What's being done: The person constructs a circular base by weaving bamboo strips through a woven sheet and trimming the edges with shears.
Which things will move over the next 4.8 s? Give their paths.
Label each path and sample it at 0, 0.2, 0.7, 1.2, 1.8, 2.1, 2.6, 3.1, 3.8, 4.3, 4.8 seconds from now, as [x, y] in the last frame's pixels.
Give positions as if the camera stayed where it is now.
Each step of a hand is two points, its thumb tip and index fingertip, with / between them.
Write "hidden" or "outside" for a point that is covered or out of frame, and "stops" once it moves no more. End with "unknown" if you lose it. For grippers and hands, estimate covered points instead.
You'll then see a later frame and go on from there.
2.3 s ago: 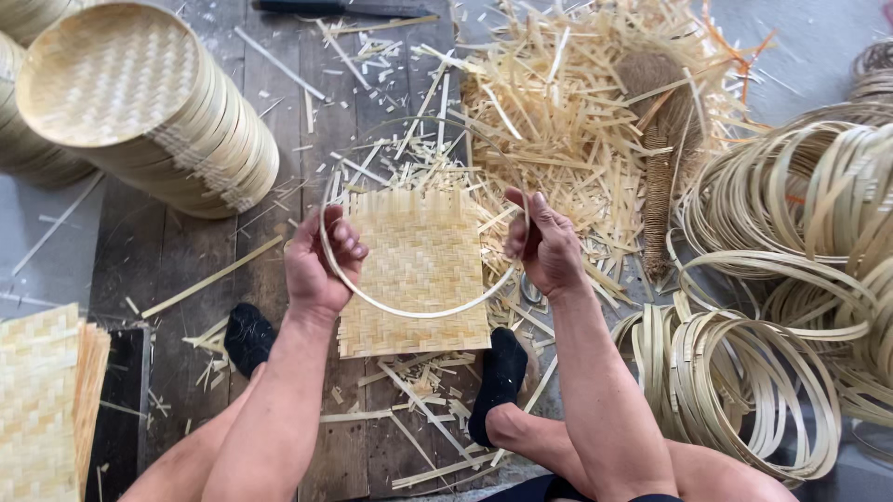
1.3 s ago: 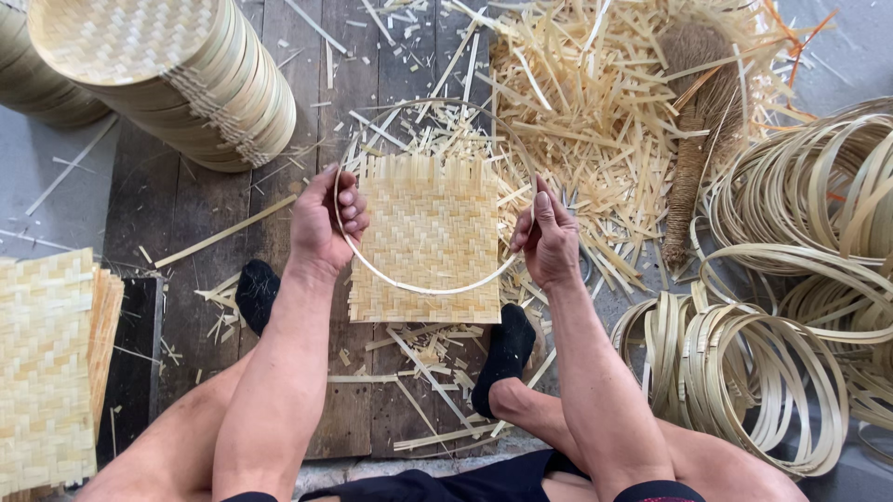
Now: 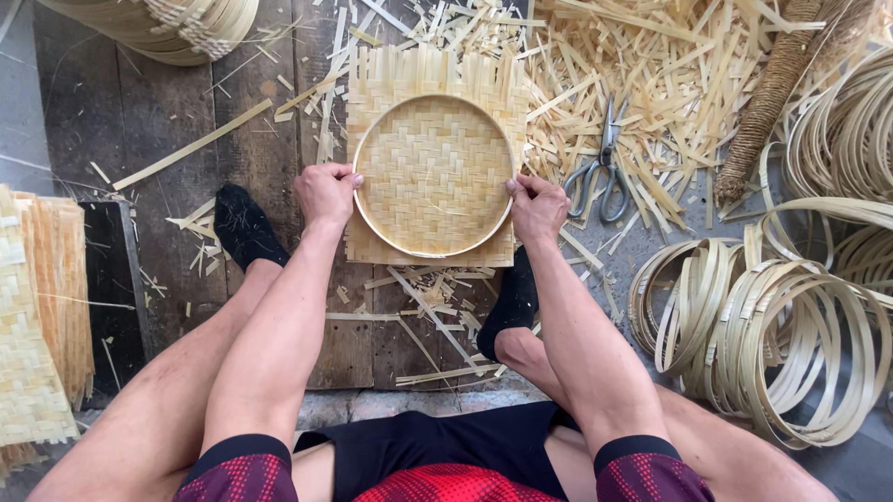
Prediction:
thin bamboo hoop: [434, 176] [436, 181] [440, 183] [437, 186] [445, 191] [444, 190] [444, 189] [442, 193] [429, 208] [496, 140] [443, 210]
woven bamboo sheet: [434, 165] [434, 165] [434, 165] [434, 165] [443, 180] [446, 180] [444, 185] [443, 190] [430, 205] [505, 137] [446, 206]
round wooden mold with block base: hidden hidden hidden hidden hidden hidden hidden hidden hidden [495, 148] [445, 207]
left hand: [357, 181]/[351, 170] [361, 184]/[353, 173] [366, 185]/[360, 178] [362, 189]/[355, 183] [445, 122]/[445, 115] [447, 113]/[444, 116] [457, 111]/[443, 122] [459, 106]/[438, 124] [397, 128]/[382, 161] [497, 117]/[486, 77] [420, 286]/[436, 270]
right hand: [510, 185]/[519, 179] [511, 186]/[521, 181] [514, 189]/[520, 185] [510, 190]/[517, 184] [397, 272]/[395, 227] [400, 265]/[394, 228] [465, 113]/[466, 106] [495, 126]/[488, 158] [488, 137]/[483, 171] [751, 127]/[758, 137] [561, 236]/[567, 239]

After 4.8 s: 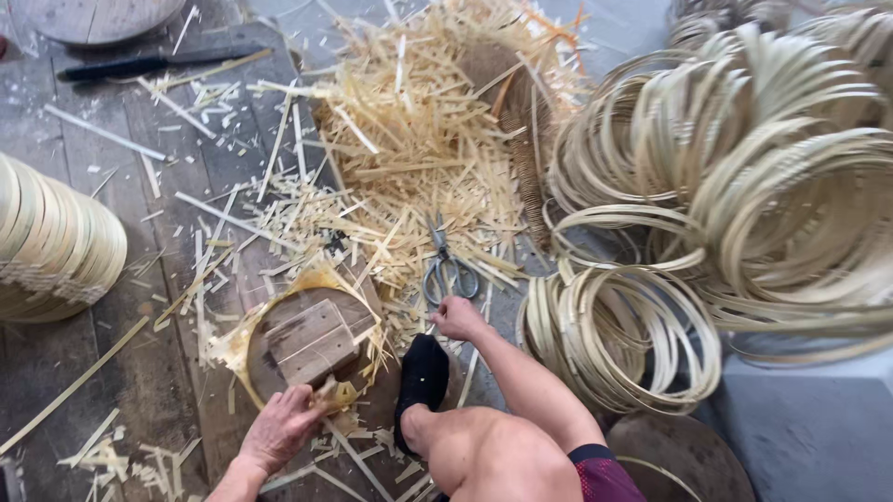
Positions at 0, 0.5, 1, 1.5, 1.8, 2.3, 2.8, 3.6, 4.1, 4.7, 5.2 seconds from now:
woven bamboo sheet: [306, 346] [290, 359] [293, 345] [296, 346] [295, 345] [300, 345] [306, 349] [302, 343] [304, 349] [303, 353] [300, 356]
metal shears: [444, 259] [431, 269] [433, 304] [371, 312] [377, 308] [383, 301] [369, 304] [380, 297] [381, 304] [366, 305] [359, 303]
left hand: [316, 425]/[324, 403] [327, 398]/[276, 323] [331, 378]/[303, 307] [346, 341]/[272, 314] [343, 344]/[274, 311] [346, 358]/[297, 305] [341, 389]/[329, 317] [352, 346]/[279, 313] [341, 379]/[305, 312] [323, 402]/[325, 324] [343, 356]/[288, 315]
right hand: [432, 318]/[442, 317] [431, 308]/[452, 285] [425, 328]/[443, 339] [383, 331]/[404, 308] [398, 315]/[407, 306] [401, 311]/[414, 296] [388, 312]/[400, 289] [395, 307]/[413, 291] [395, 308]/[408, 292] [388, 310]/[394, 293] [388, 298]/[391, 291]

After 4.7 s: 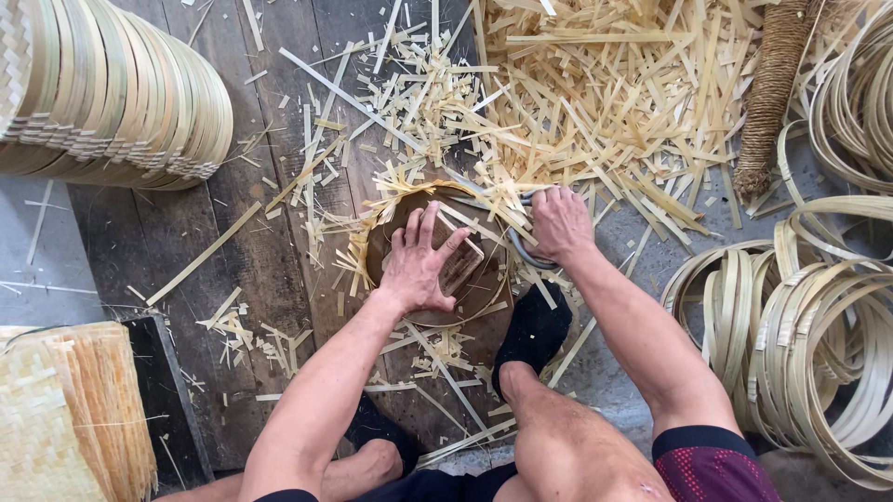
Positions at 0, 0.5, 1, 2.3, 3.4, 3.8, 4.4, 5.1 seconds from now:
thin bamboo hoop: [437, 254] [435, 258] [433, 259] [426, 257] [421, 265] [421, 263] stops
round wooden mold with block base: [437, 255] [435, 258] [433, 259] [426, 257] [421, 265] [422, 262] stops
metal shears: [511, 213] [505, 211] [502, 208] [510, 220] [605, 231] [591, 253] [571, 221] [570, 244]
left hand: [447, 307]/[466, 230] [477, 270]/[429, 210] [469, 291]/[450, 218] [468, 280]/[432, 210] [444, 311]/[462, 243] [447, 306]/[463, 241] [394, 158]/[337, 125] [501, 146]/[501, 132]
right hand: [532, 224]/[545, 205] [539, 212]/[543, 203] [533, 216]/[540, 207] [537, 225]/[544, 202] [588, 239]/[612, 251] [578, 271]/[599, 266] [562, 239]/[584, 240] [569, 271]/[586, 263]

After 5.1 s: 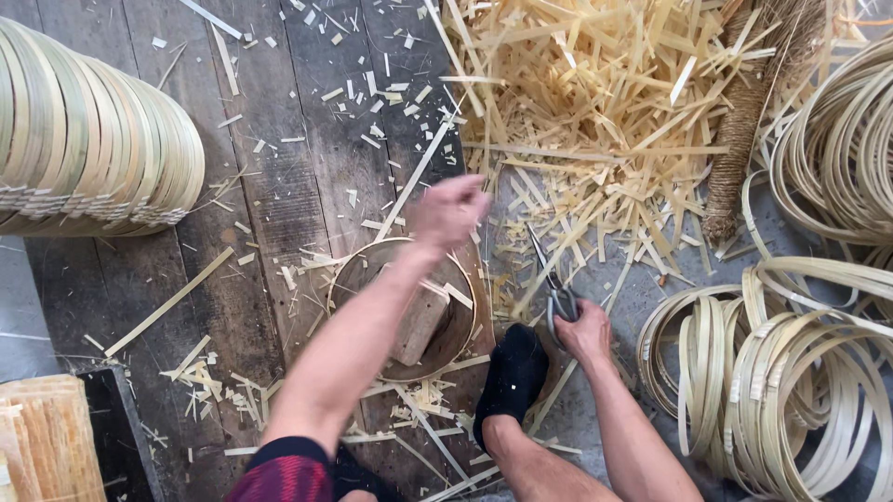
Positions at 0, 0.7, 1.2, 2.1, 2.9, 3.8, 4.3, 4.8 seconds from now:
thin bamboo hoop: [402, 308] [411, 314] [409, 311] [409, 309] [402, 298] [400, 345] [415, 360] [430, 315]
round wooden mold with block base: [407, 312] [414, 321] [409, 316] [407, 312] [400, 301] [405, 373] [414, 391] [425, 337]
left hand: [483, 197]/[482, 181] [451, 251]/[440, 243] [352, 274]/[347, 272] [367, 344]/[372, 343] [394, 361]/[398, 361] [375, 355]/[374, 321] [393, 356]/[407, 340] [419, 300]/[444, 281]
right hand: [554, 314]/[571, 304] [475, 297]/[482, 298] [473, 315]/[488, 311] [474, 326]/[473, 326] [465, 324]/[466, 325] [456, 328]/[443, 304] [450, 347]/[433, 331] [472, 305]/[462, 282]

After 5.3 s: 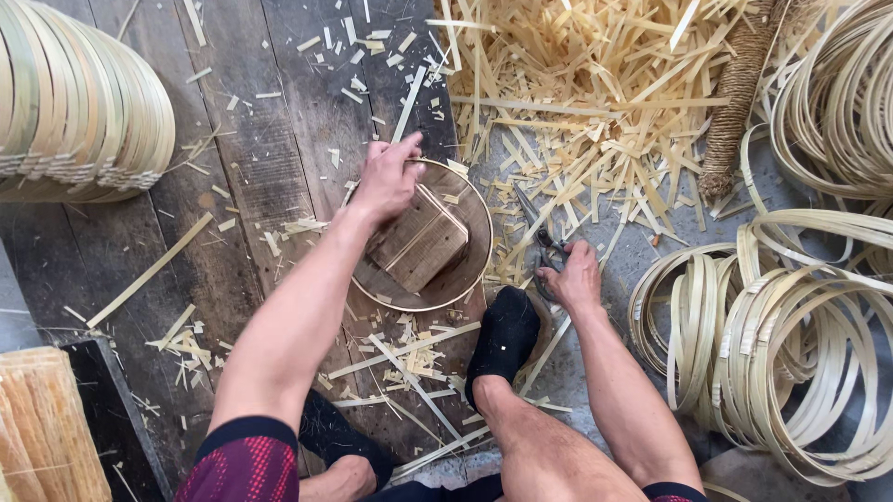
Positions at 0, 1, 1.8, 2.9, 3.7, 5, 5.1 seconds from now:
thin bamboo hoop: [417, 234] [416, 264] [417, 258] [421, 247] [447, 267] [357, 252] [370, 253]
round wooden mold with block base: [417, 237] [417, 262] [417, 257] [420, 248] [457, 279] [445, 306] [429, 319]
metal shears: [546, 245] [509, 225] [553, 197] [554, 214] stops
left hand: [426, 166]/[421, 129] [436, 305]/[428, 210] [430, 305]/[431, 220] [357, 166]/[365, 188] [424, 287]/[417, 249] [287, 286]/[302, 274] [309, 296]/[324, 282]
right hand: [542, 272]/[572, 252] [531, 235]/[544, 231] [554, 232]/[578, 218] [472, 261]/[500, 252] [454, 278]/[494, 233] [476, 298]/[471, 281] [464, 299]/[454, 283]

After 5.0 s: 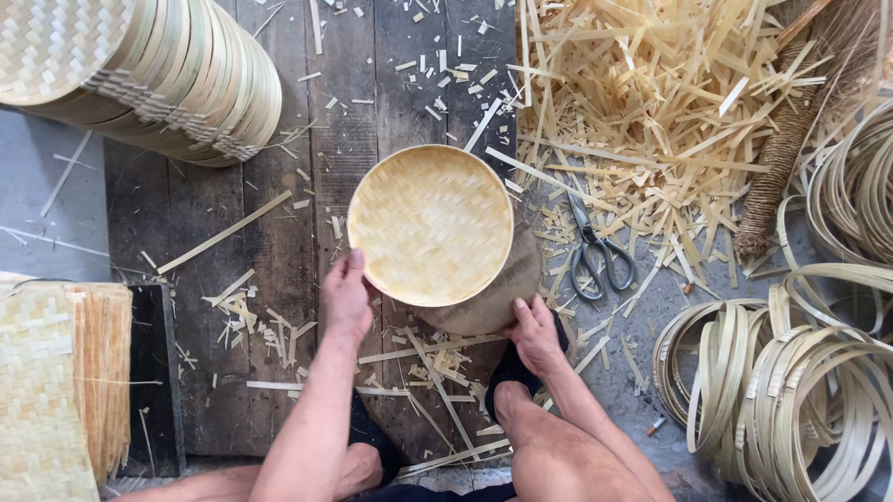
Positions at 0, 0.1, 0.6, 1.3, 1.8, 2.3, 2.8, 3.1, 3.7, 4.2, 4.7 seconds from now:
thin bamboo hoop: [430, 224] [439, 229] [449, 235] outside outside [23, 36] [23, 36] [23, 36] [23, 36] [23, 36] hidden
woven bamboo sheet: [430, 224] [439, 229] [449, 235] outside outside [25, 37] [25, 37] [25, 37] [25, 37] [25, 37] hidden
round wooden mold with block base: [491, 293] [474, 304] [453, 249] [453, 249] [453, 249] [453, 249] [453, 249] [453, 249] hidden hidden hidden
woven bamboo sheet: [40, 393] [40, 393] [40, 393] [40, 393] [40, 393] [40, 393] outside outside [467, 240] [459, 238] [463, 233]
left hand: [354, 252]/[365, 248] [369, 266]/[382, 259] [401, 312]/[429, 291] [76, 70]/[104, 63] [85, 79]/[97, 52] [97, 144]/[19, 79] [74, 415]/[47, 419] outside [476, 344]/[474, 310] [393, 253]/[387, 249] [448, 329]/[474, 277]
right hand: [516, 297]/[510, 284] [503, 296]/[495, 284] [519, 319]/[521, 306] [529, 311]/[530, 302] [529, 304]/[531, 296] [532, 304]/[533, 296] [535, 304]/[535, 296] [533, 296]/[534, 288] [529, 258]/[533, 255] stops

